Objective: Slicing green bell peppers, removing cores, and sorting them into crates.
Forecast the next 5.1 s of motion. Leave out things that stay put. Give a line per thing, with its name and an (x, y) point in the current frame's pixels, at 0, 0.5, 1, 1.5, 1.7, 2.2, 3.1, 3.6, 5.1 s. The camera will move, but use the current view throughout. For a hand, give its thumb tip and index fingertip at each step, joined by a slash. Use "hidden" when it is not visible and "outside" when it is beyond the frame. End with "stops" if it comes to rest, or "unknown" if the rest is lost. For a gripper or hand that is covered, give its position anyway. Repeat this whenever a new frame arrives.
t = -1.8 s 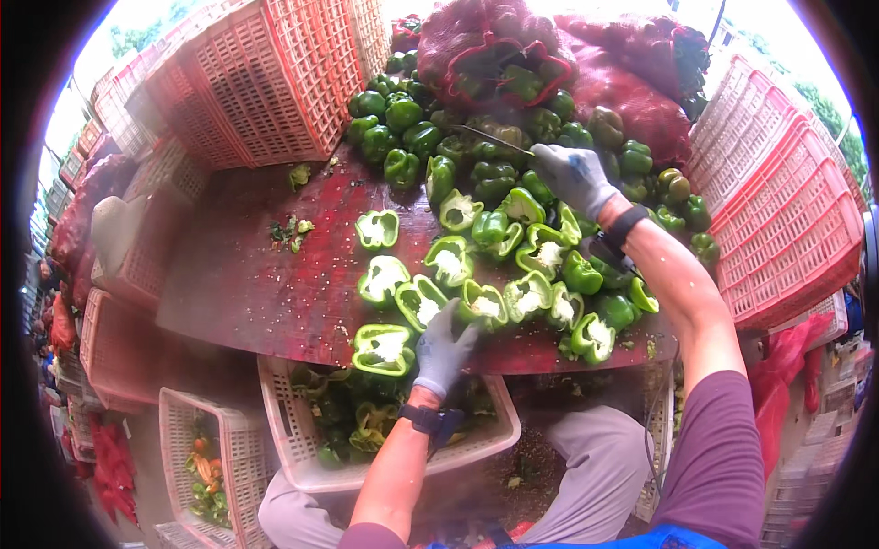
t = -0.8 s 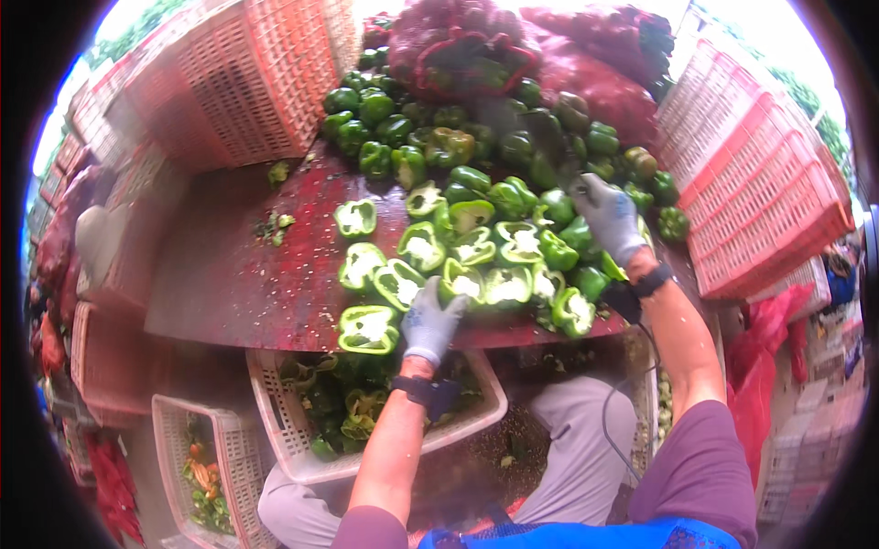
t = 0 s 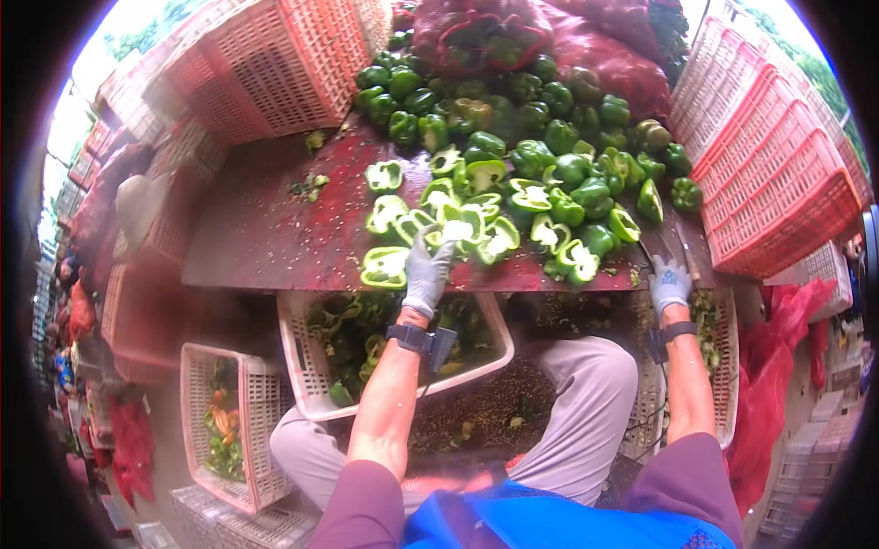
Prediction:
green bell pepper half: (460, 229) (409, 300) (403, 328) (430, 333) (430, 333) hidden hidden hidden hidden
green bell pepper half: (387, 268) (387, 268) (387, 268) (387, 268) (393, 263) (388, 328) (429, 365) (425, 360) hidden
left hand: (445, 244)/(432, 230) (419, 316)/(410, 299) (384, 337)/(381, 323) (395, 306)/(367, 286) (395, 286)/(387, 253) (387, 338)/(389, 319) (421, 340)/(421, 327) (414, 343)/(411, 318) (398, 243)/(402, 233)
right hand: (650, 275)/(656, 255) (436, 328)/(413, 305) (402, 304)/(396, 298) (704, 318)/(716, 299) (668, 318)/(674, 296) (429, 332)/(405, 304) (445, 368)/(429, 351) (435, 363)/(423, 347) (481, 305)/(481, 269)

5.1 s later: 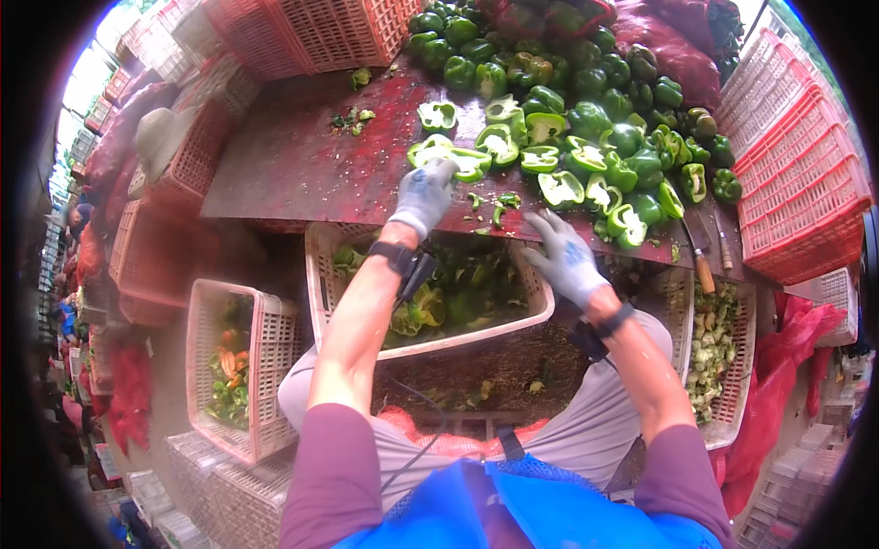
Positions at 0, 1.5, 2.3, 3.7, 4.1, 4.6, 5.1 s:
green bell pepper half: (467, 165) (371, 362) (284, 381) (341, 378) (374, 394) (409, 359) (379, 312)
left hand: (447, 181)/(453, 172) (352, 381)/(359, 371) (281, 410)/(279, 400) (331, 411)/(334, 402) (365, 411)/(371, 401) (387, 368)/(390, 357) (370, 324)/(364, 301)
right hand: (528, 255)/(532, 219) (662, 282)/(668, 256) (415, 301)/(421, 297) (383, 319)/(365, 302) (398, 411)/(384, 398) (416, 352)/(418, 349) (641, 294)/(643, 287)

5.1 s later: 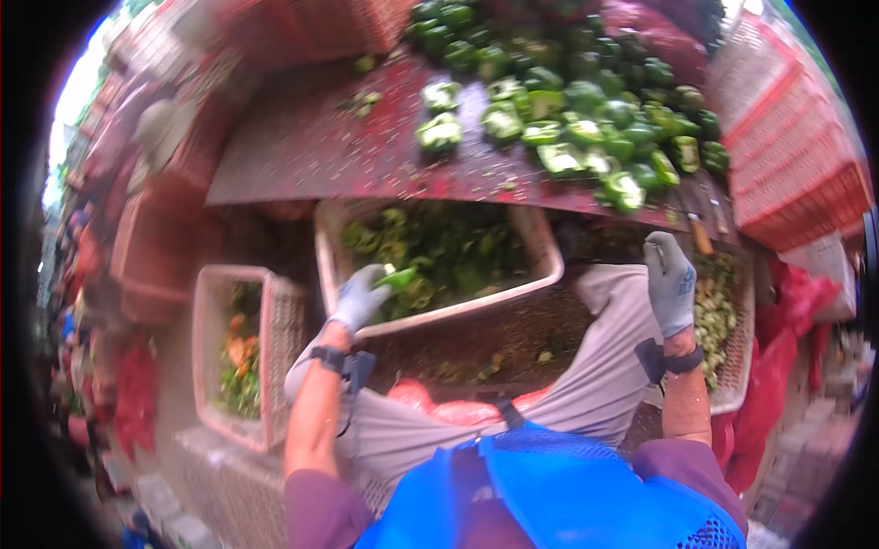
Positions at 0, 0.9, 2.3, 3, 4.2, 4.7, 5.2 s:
green bell pepper half: (397, 279) (424, 298) hidden hidden hidden hidden hidden
green bell pepper half: (622, 191) (621, 193) (307, 422) (395, 217) (286, 181) (386, 274) (393, 299)
left hand: (388, 290)/(381, 269) (390, 367)/(398, 340) (297, 380)/(344, 353) (400, 164)/(423, 176) (254, 178)/(286, 157) (354, 213)/(393, 215) (371, 254)/(419, 246)
right hand: (647, 251)/(649, 245) (612, 211)/(625, 182) (361, 404)/(332, 404) (435, 211)/(406, 177) (444, 448)/(433, 427) (442, 282)/(409, 248) (438, 301)/(398, 275)

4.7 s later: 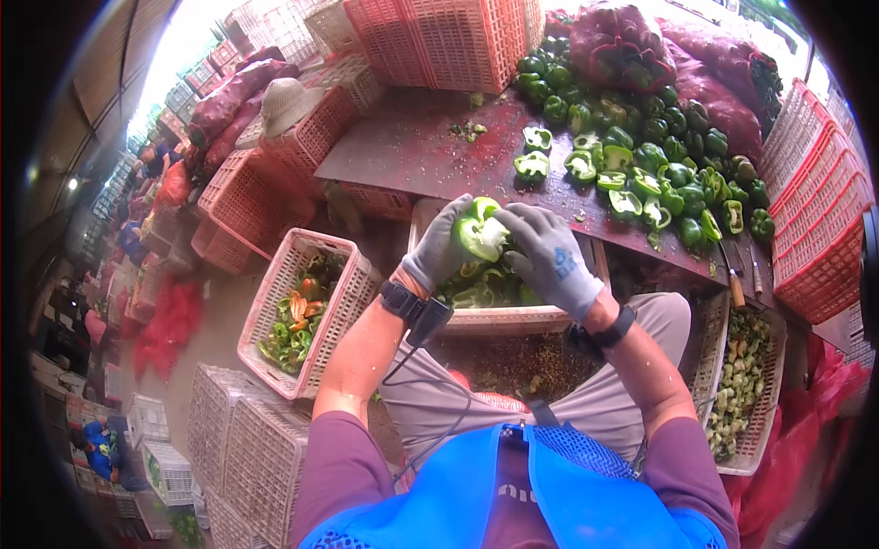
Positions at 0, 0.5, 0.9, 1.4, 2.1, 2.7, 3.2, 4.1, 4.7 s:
green bell pepper half: (481, 231) (484, 247) (487, 255) (492, 254) (484, 272) hidden hidden hidden hidden
left hand: (462, 193)/(490, 202) (470, 221)/(505, 228) (473, 234)/(503, 223) (489, 231)/(504, 226) (491, 255)/(486, 252) (474, 292)/(457, 282) (477, 273)/(470, 274) (673, 254)/(677, 220) (521, 238)/(521, 234)
right hand: (517, 255)/(501, 218) (509, 273)/(486, 240) (510, 271)/(487, 246) (502, 238)/(497, 224) (565, 248)/(562, 244) (499, 265)/(498, 262) (499, 269)/(496, 267) (559, 260)/(561, 241) (615, 222)/(618, 213)

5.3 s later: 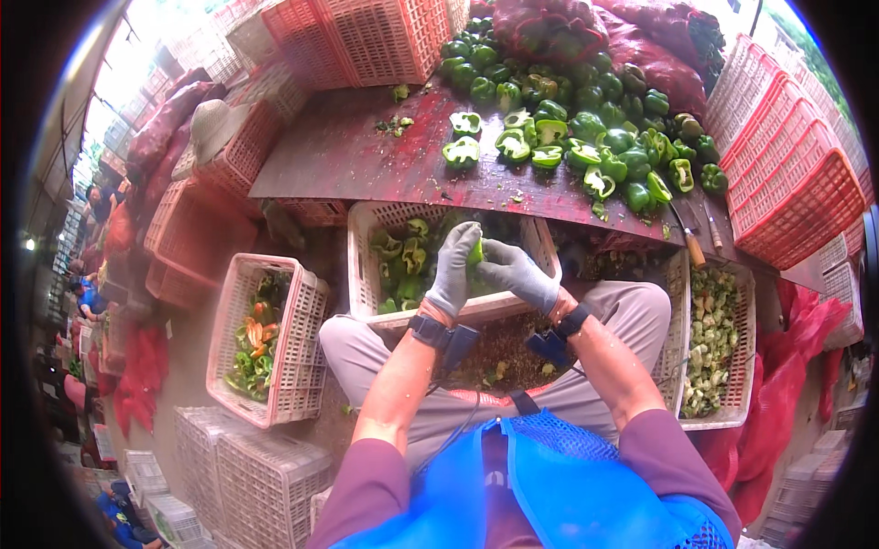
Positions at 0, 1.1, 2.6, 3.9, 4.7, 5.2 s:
green bell pepper half: (461, 152) (461, 152) (461, 152) (483, 237) (474, 256) (443, 245)
left hand: (469, 231)/(474, 226) (498, 263)/(500, 259) (462, 184)/(448, 159) (442, 224)/(457, 221) (472, 241)/(490, 240) (451, 245)/(437, 231)
right hand: (475, 269)/(467, 257) (599, 192)/(604, 181) (705, 267)/(710, 254) (511, 245)/(511, 228) (486, 241)/(488, 235) (662, 239)/(666, 230)

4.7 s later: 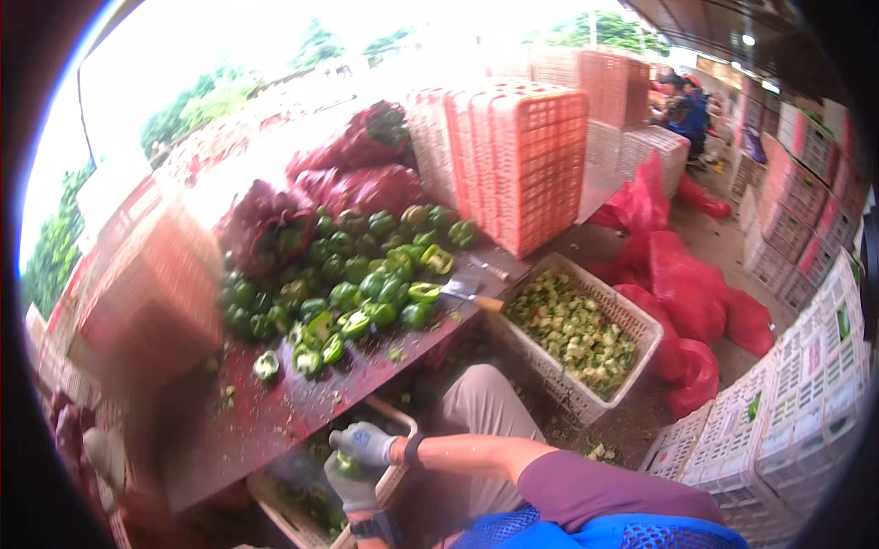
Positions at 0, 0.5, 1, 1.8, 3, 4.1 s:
green bell pepper half: (346, 464) (328, 468) hidden hidden hidden hidden
green bell pepper half: (416, 316) (416, 316) (416, 316) (342, 400) (337, 468) hidden
green bell pepper half: (423, 292) (423, 292) (423, 292) (423, 292) (423, 292) (341, 448)
left hand: (332, 458)/(343, 446) (329, 467)/(312, 463) (359, 466)/(359, 461) (340, 426)/(337, 412) (345, 479)/(342, 466) (363, 481)/(359, 479)
right hand: (340, 451)/(338, 445) (445, 337)/(442, 326) (431, 333)/(431, 311) (356, 383)/(348, 399) (452, 329)/(452, 316) (360, 353)/(354, 325)

